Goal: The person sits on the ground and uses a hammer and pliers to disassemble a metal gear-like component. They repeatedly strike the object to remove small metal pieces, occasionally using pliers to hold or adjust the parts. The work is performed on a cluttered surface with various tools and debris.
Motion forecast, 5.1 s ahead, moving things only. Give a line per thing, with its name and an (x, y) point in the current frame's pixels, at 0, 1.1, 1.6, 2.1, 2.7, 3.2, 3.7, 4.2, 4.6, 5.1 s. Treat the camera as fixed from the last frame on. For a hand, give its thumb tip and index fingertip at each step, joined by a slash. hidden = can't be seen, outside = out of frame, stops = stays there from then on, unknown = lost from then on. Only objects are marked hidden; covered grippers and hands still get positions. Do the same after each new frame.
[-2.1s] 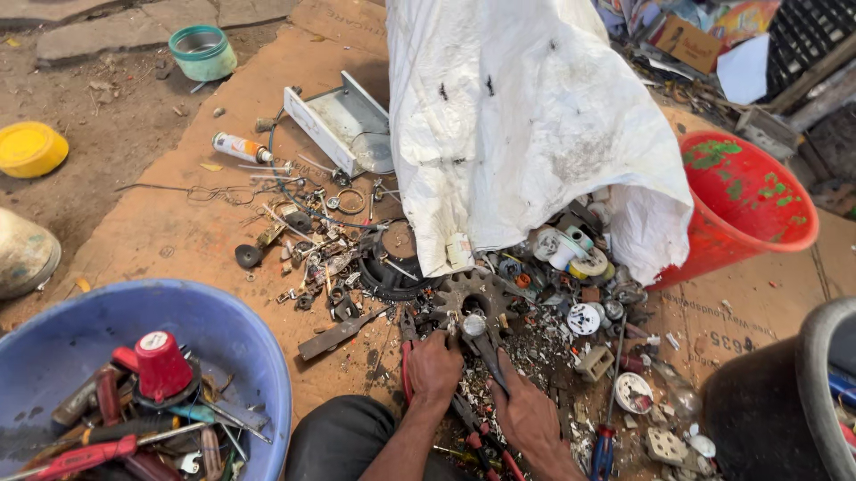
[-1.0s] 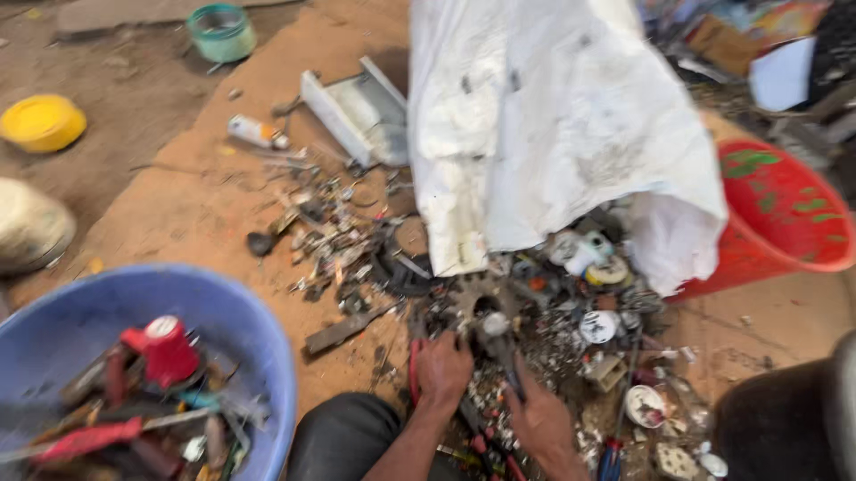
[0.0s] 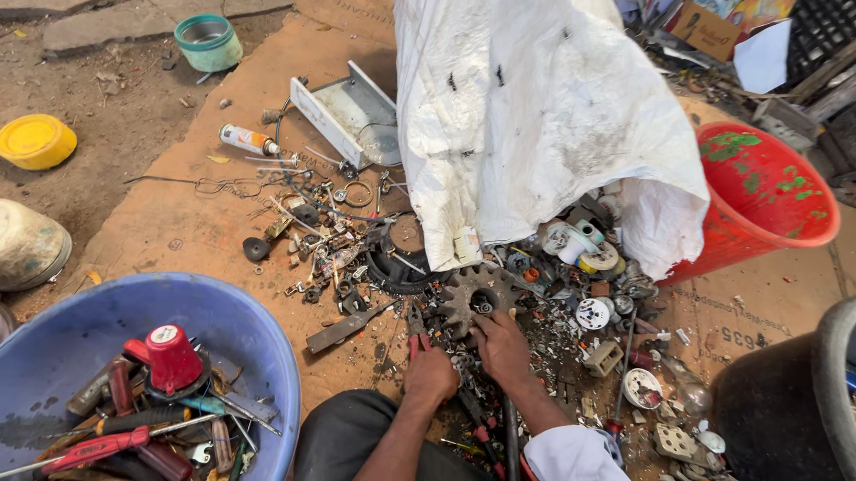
hammer with dark handle: (511, 417) (511, 417) (510, 408) (509, 398) (501, 345) (503, 348) (515, 343) (507, 348) (517, 349) (494, 344)
small metal scrap piece: (475, 325) (507, 372) (478, 336) (465, 323) (464, 325) (463, 327) (467, 323) stops
left hand: (446, 374)/(439, 369) (502, 369)/(506, 363) (482, 341)/(480, 337) (464, 328)/(463, 322) (464, 327)/(464, 321) (461, 333)/(462, 324) (469, 328)/(465, 318) (477, 327)/(471, 320) (460, 321)/(460, 313) (434, 303)/(430, 300)
right hand: (475, 329)/(477, 317) (513, 371)/(505, 365) (517, 373)/(517, 366) (501, 394)/(505, 397) (498, 360)/(508, 327) (500, 364)/(507, 331) (507, 360)/(524, 332) (502, 368)/(515, 337) (510, 368)/(525, 337) (504, 364)/(503, 330)

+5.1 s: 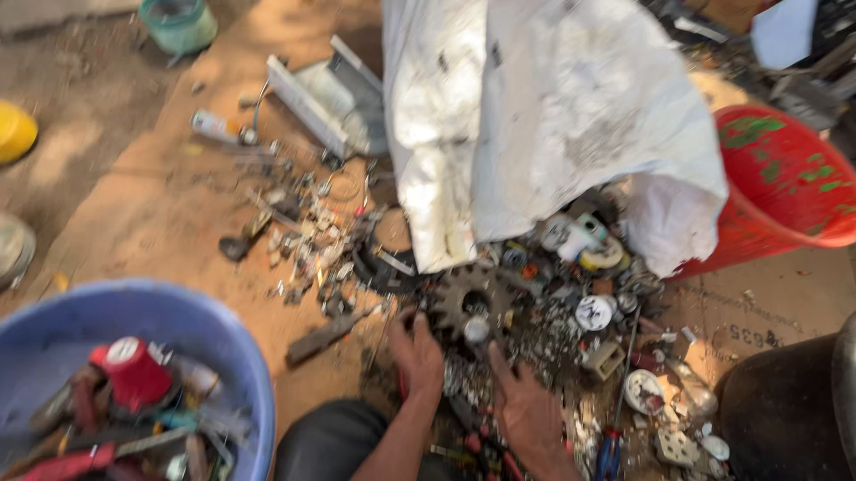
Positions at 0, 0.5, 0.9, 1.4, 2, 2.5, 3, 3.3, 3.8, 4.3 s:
hammer with dark handle: (484, 355) (487, 361) (535, 377) (518, 410) (523, 434) (532, 433) (532, 433) (532, 433) (526, 416) (537, 403)
small metal scrap piece: (457, 330) (461, 331) (465, 331) (465, 327) (471, 344) (477, 339) (473, 331) hidden hidden hidden
left hand: (420, 313)/(416, 309) (425, 319)/(423, 316) (459, 340)/(465, 324) (462, 344)/(469, 335) (478, 356)/(474, 352) (478, 351)/(477, 337) (465, 331)/(464, 330) (396, 317)/(367, 313) (455, 372)/(439, 368) (462, 343)/(451, 344)
right hand: (494, 378)/(494, 341) (495, 377)/(498, 340) (520, 392)/(543, 365) (510, 428)/(528, 404) (515, 407)/(507, 397) outside/(604, 467) unknown

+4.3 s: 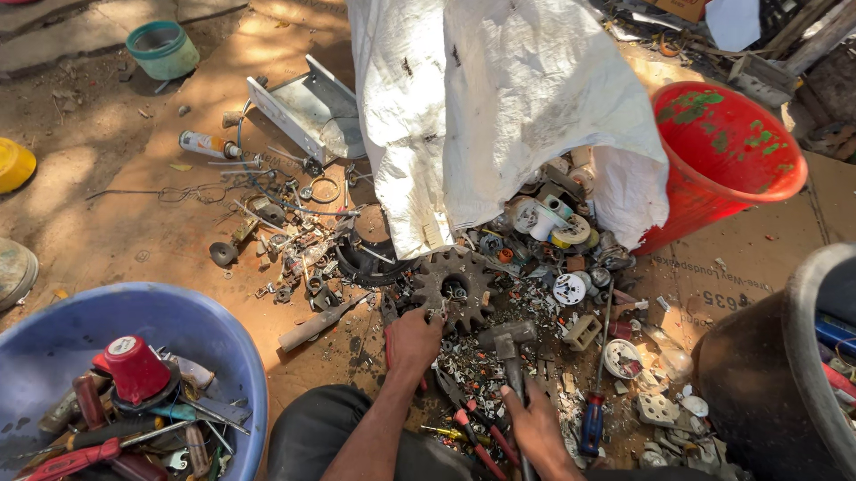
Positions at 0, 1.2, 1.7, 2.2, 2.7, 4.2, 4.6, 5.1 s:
hammer with dark handle: (514, 371) (511, 345) (507, 333) (503, 322) (494, 320) (499, 342) (479, 336) (500, 337)
left hand: (437, 318)/(429, 321) (431, 313)/(425, 322) (430, 316)/(424, 325) (423, 317)/(424, 332) (420, 317)/(423, 328) (425, 310)/(415, 299) (423, 314)/(407, 305) (423, 312)/(407, 306)
right hand: (504, 390)/(510, 381) (491, 362)/(505, 332) (491, 354)/(508, 322) (493, 350)/(510, 320) (490, 347)/(503, 322) (488, 366)/(507, 344) (477, 362)/(491, 324) (485, 358)/(498, 328)

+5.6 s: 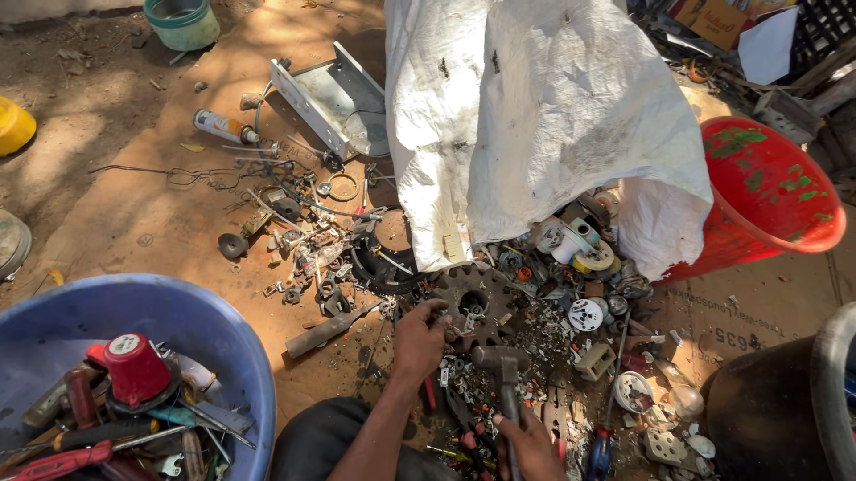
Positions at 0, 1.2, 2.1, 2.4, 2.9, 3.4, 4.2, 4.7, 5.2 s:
hammer with dark handle: (508, 390) (486, 414) (486, 407) (530, 368) (527, 343) (517, 340) (485, 415) (475, 441) (475, 441)
small metal bracket: (464, 325) (450, 335) (458, 327) (460, 326) (461, 327) (462, 326) (468, 328) (492, 377) (483, 375)
left hand: (449, 318)/(446, 307) (456, 330)/(453, 321) (451, 332)/(446, 326) (454, 337)/(451, 332) (454, 333)/(448, 329) (450, 335)/(445, 332) (453, 334)/(456, 334) (482, 371)/(483, 371) (476, 357)/(485, 376)
right hand: (496, 413)/(500, 408) (521, 373)/(517, 366) (476, 417)/(477, 413) (518, 401)/(528, 374) (523, 374)/(534, 343) (514, 369)/(527, 340) (476, 432)/(477, 428) (510, 382)/(501, 385) (503, 396)/(492, 396)

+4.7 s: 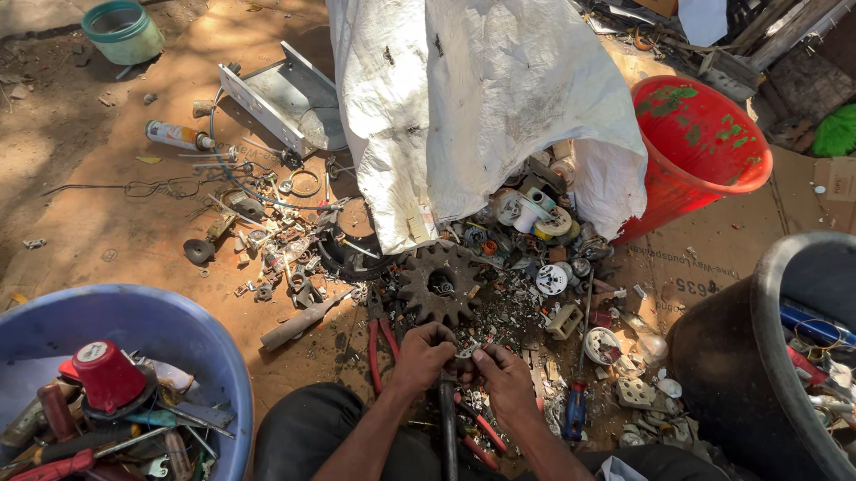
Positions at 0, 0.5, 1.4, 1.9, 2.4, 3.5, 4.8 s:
hammer with dark handle: (448, 412) (448, 412) (448, 412) (456, 394) (457, 319) (448, 317) (442, 421)
small metal bracket: (468, 350) (460, 350) (301, 359) stops
left hand: (452, 344)/(454, 343) (446, 331)/(456, 347) (429, 320)/(431, 323) (423, 312)/(417, 316) (420, 314)/(419, 318) (421, 315)/(422, 315) (443, 328)/(442, 326)
right hand: (481, 351)/(473, 355) (475, 364)/(465, 366) (472, 365)/(472, 360) (451, 404)/(450, 411) (463, 344)/(478, 319) (465, 335)/(474, 313) (441, 432)/(446, 427)

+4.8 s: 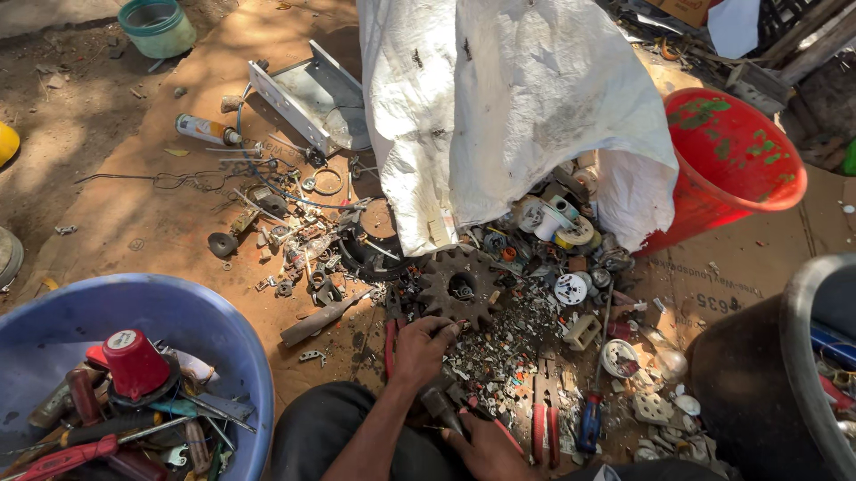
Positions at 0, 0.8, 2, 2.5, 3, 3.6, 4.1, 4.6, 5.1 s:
hammer with dark handle: (451, 420) (475, 451) stops
pliers with red and black handles: (479, 414) (479, 414) (519, 422) (477, 387) (477, 385) (470, 386) (482, 387) (487, 397) (500, 436)
left hand: (457, 327)/(455, 325) (496, 382)/(501, 380) (436, 327)/(439, 327) (444, 327)/(442, 330) (444, 327)/(447, 330) (435, 327)/(450, 327) (429, 323)/(448, 321) (441, 334)/(450, 324) (479, 360)/(487, 351)
right hand: (449, 431)/(454, 426) (508, 388)/(501, 386) (525, 459)/(525, 443) (488, 435)/(483, 411) (487, 427)/(490, 409) (473, 434)/(466, 414) (486, 433)/(481, 405) (494, 426)/(500, 415) (493, 379)/(488, 381)

